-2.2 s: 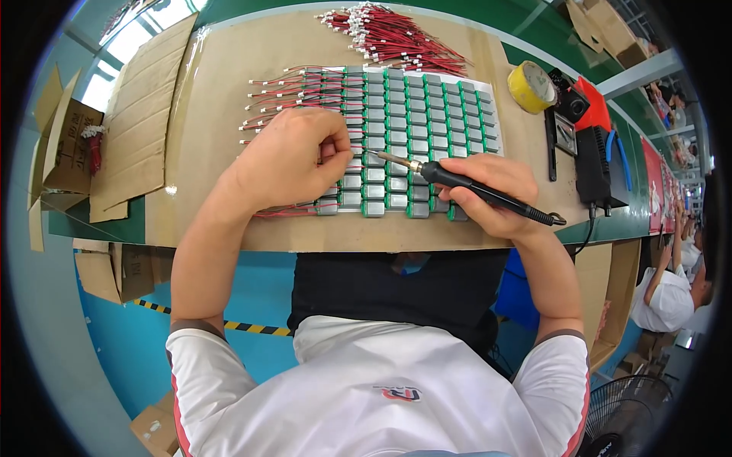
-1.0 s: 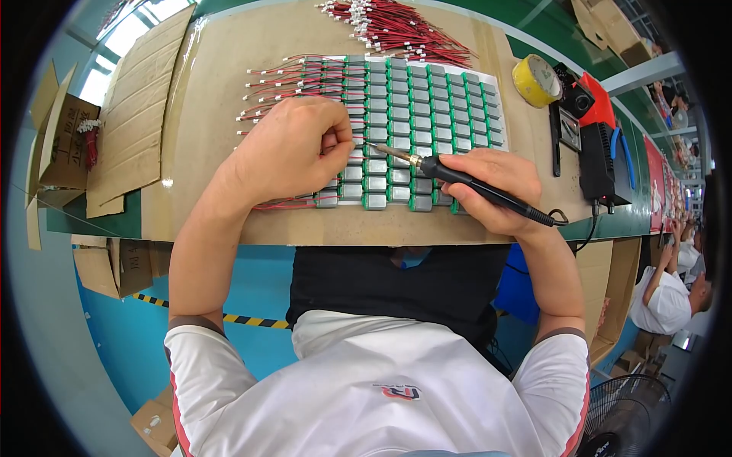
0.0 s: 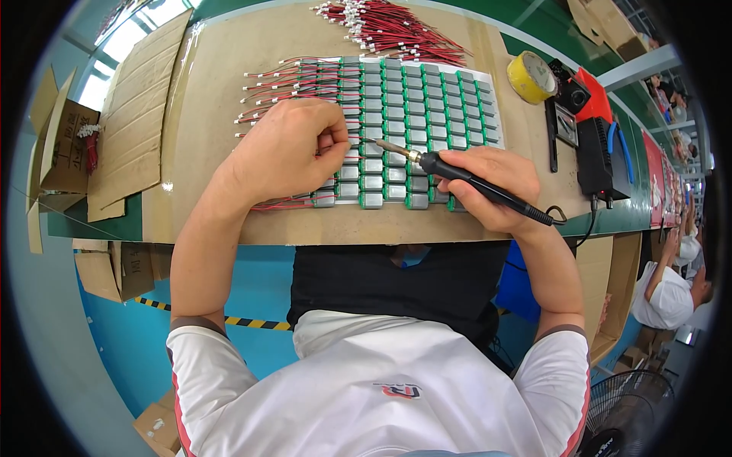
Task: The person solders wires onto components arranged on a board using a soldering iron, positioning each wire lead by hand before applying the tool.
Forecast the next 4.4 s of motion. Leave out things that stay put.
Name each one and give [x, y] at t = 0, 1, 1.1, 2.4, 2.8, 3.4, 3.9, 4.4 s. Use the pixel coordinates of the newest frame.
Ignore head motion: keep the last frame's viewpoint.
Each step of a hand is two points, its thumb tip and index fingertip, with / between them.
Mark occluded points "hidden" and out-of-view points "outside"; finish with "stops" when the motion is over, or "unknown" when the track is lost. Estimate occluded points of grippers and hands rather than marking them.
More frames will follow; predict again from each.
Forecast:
black soldering iron: [459, 174] [460, 173] [460, 174] [454, 190] [454, 191] [458, 188] [506, 74] [436, 33]
right hand: [449, 187]/[443, 154] [450, 186]/[445, 154] [449, 186]/[444, 153] [446, 197]/[440, 168] [447, 197]/[440, 170] [450, 196]/[443, 166] [483, 81]/[471, 55] [419, 39]/[410, 26]

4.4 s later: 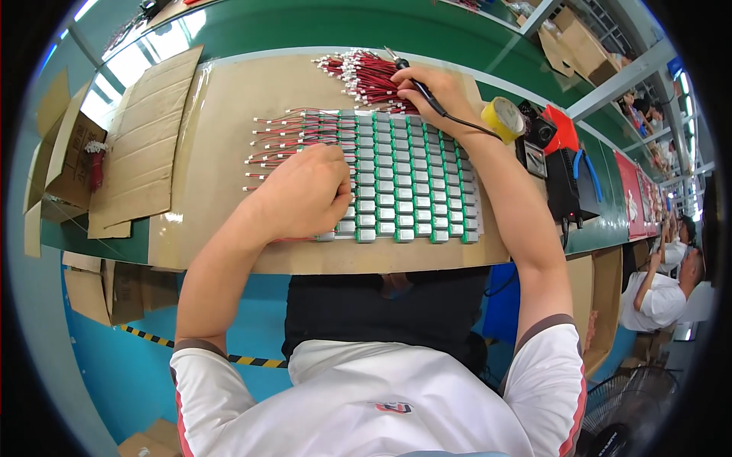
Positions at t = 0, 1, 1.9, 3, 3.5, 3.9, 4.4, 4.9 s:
black soldering iron: [419, 86] [410, 165] [442, 184] [438, 225] [438, 226] [437, 227] [451, 205] [391, 188]
red and black wire lead with white connector: [387, 88] [336, 167] [330, 187] [329, 195] stops
left hand: [341, 195]/[335, 192] [351, 188]/[336, 163] [343, 193]/[339, 186] [337, 198]/[330, 192] stops
right hand: [404, 91]/[396, 79] [391, 177]/[382, 162] [416, 197]/[415, 159] [428, 236]/[425, 209] [428, 235]/[425, 208] [427, 236]/[424, 208] [433, 217]/[430, 188] [372, 198]/[363, 180]

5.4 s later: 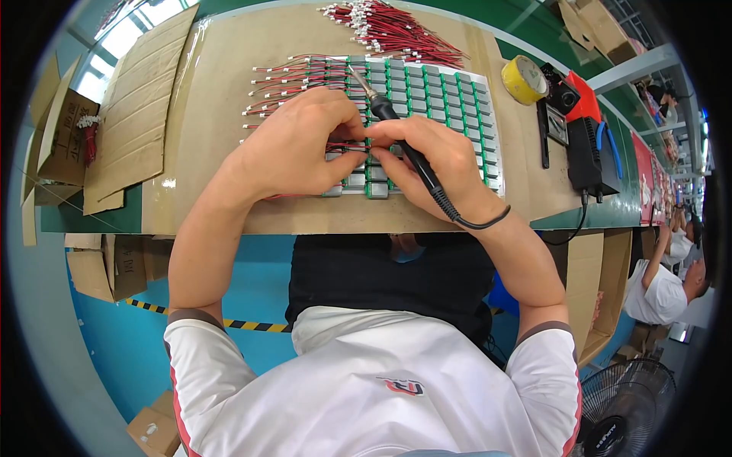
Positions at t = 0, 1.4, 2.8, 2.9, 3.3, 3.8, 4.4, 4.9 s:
black soldering iron: [405, 144] [453, 211] [450, 213] [450, 211] [488, 143] [444, 41] [449, 32] [458, 36]
left hand: [349, 153]/[346, 137] [347, 163]/[342, 156] [342, 161]/[340, 154] [342, 161]/[340, 154] [342, 162]/[338, 155] [347, 164]/[343, 159] [349, 162]/[345, 159] [359, 150]/[353, 138]
right hand: [384, 150]/[373, 131] [438, 217]/[440, 187] [436, 215]/[436, 189] [438, 216]/[439, 188] [468, 153]/[476, 113] [420, 40]/[415, 25] [422, 30]/[418, 16] [428, 38]/[424, 18]

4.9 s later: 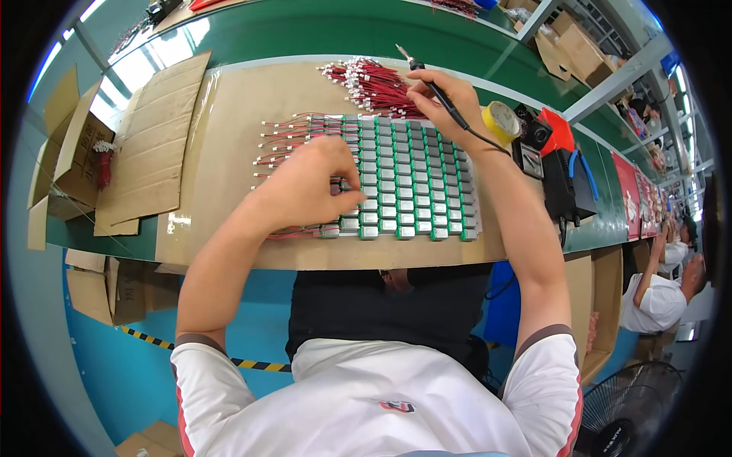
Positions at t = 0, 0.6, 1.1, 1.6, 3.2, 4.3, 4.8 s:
black soldering iron: [437, 90] [424, 95] [439, 106] [411, 177] [437, 240] stops
red and black wire lead with white connector: hidden [362, 95] [341, 140] [338, 193] [328, 216] stops
left hand: [353, 198]/[348, 187] [355, 95]/[350, 90] [336, 142]/[331, 145] [354, 190]/[350, 178] [336, 218]/[335, 218] stops
right hand: [412, 94]/[407, 75] [406, 103]/[400, 83] [402, 122]/[405, 88] [376, 190]/[370, 160] [424, 246]/[424, 222] stops

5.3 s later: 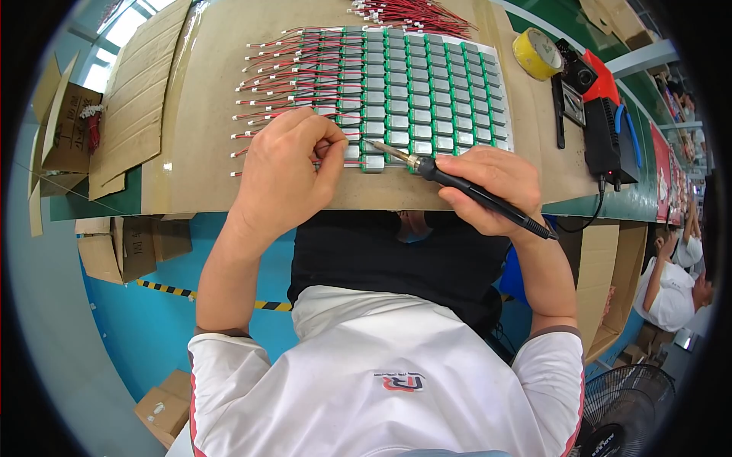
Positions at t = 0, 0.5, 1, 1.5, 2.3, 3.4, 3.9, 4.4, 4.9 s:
black soldering iron: [459, 183] [464, 182] [462, 188] [460, 194] [459, 194] [456, 196] [457, 197] [466, 187] [498, 23]
left hand: [335, 143]/[333, 142] [335, 142]/[333, 141] [335, 143]/[333, 142] [335, 142]/[333, 141] [346, 161]/[339, 147] [341, 154]/[334, 150] stops
right hand: [441, 188]/[443, 160] [447, 189]/[449, 161] [446, 192]/[450, 164] [444, 197]/[446, 171] [444, 199]/[447, 171] [441, 198]/[442, 174] [441, 200]/[443, 175] [449, 191]/[454, 158] [467, 13]/outside

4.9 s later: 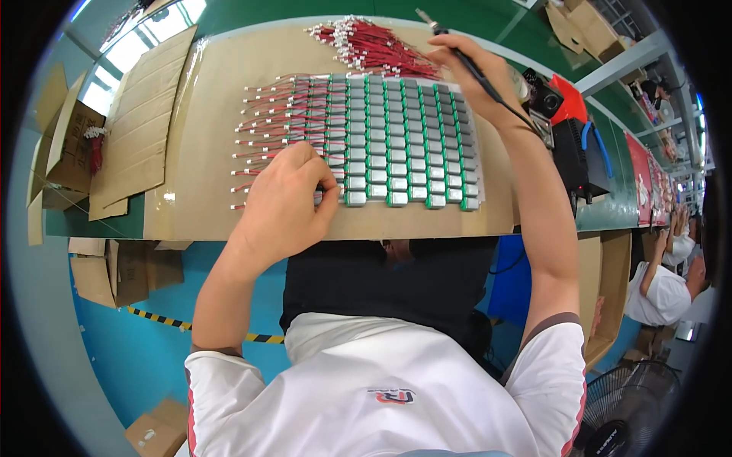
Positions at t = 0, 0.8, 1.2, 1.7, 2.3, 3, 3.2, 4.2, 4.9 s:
black soldering iron: [467, 63] [447, 49] [452, 49] [444, 58] [446, 60] [422, 130] [406, 149] [441, 217] [435, 221]
red and black wire lead with white connector: hidden hidden hidden [372, 51] [350, 70] [334, 155] [328, 175] [313, 199] [313, 199]
left hand: [331, 191]/[322, 188] [333, 192]/[327, 188] [334, 193]/[324, 183] [361, 51]/[351, 41] [340, 68]/[328, 74] [350, 167]/[341, 128] [359, 181]/[357, 149] [322, 197]/[318, 193] [322, 196]/[318, 192]
right hand: [439, 56]/[432, 41] [425, 51]/[420, 36] [430, 50]/[427, 33] [420, 59]/[419, 43] [423, 58]/[421, 41] [383, 145]/[375, 114] [370, 165]/[361, 134] [429, 226]/[426, 199] [422, 228]/[420, 202]

